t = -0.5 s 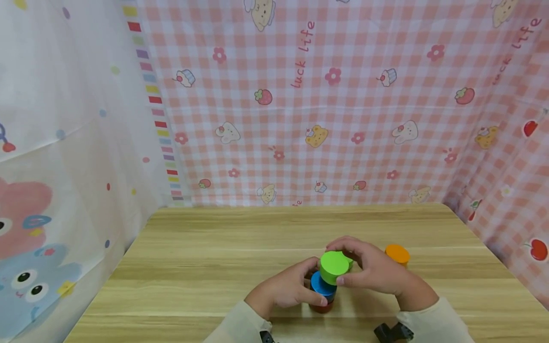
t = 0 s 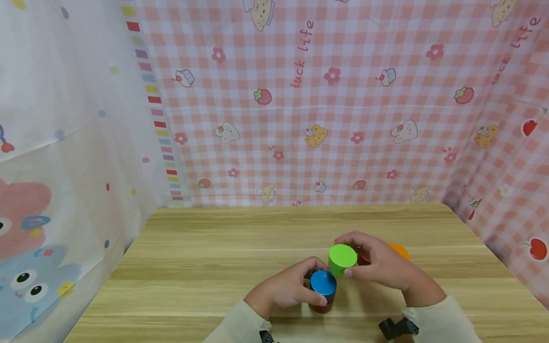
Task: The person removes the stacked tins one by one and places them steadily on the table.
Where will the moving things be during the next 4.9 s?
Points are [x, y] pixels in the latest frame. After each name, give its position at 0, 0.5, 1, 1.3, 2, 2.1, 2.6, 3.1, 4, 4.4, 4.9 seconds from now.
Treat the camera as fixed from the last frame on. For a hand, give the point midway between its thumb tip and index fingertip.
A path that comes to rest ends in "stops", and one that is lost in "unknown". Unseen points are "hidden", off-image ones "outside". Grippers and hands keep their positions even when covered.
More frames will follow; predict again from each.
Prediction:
green round tin: [342, 259] [352, 254] [362, 248] [366, 245] [380, 240] [383, 239] [395, 238] [407, 239] [423, 245] [423, 248] [424, 251]
right hand: [335, 253] [344, 248] [352, 242] [356, 239] [371, 233] [373, 233] [386, 231] [397, 233] [412, 239] [413, 241] [413, 244]

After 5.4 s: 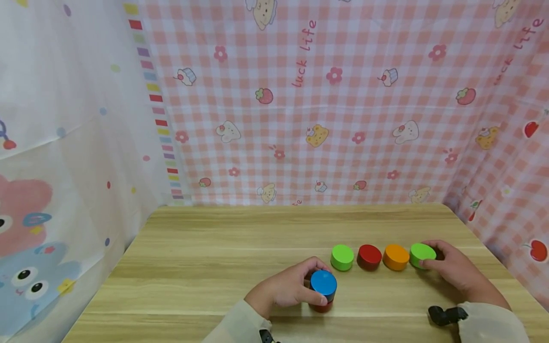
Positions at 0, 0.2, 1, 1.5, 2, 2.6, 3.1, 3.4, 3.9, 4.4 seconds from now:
blue round tin: [323, 286] [323, 286] [323, 286] [323, 286] [323, 286] [323, 286] [323, 286] [323, 287] [328, 279] [357, 256]
left hand: [325, 280] [325, 280] [325, 280] [320, 278] [319, 284] [317, 287] [317, 289] stops
right hand: [412, 248] [411, 249] [415, 236] [400, 225] [379, 226] [346, 243] [322, 272] [318, 279] [322, 272] [349, 249]

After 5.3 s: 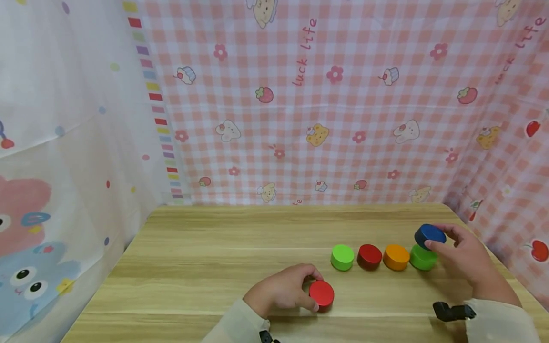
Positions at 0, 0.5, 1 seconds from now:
blue round tin: [430, 237] [449, 246] [450, 257]
red round tin: [321, 295] [321, 296] [317, 281]
left hand: [316, 292] [317, 292] [314, 278]
right hand: [420, 229] [439, 236] [440, 247]

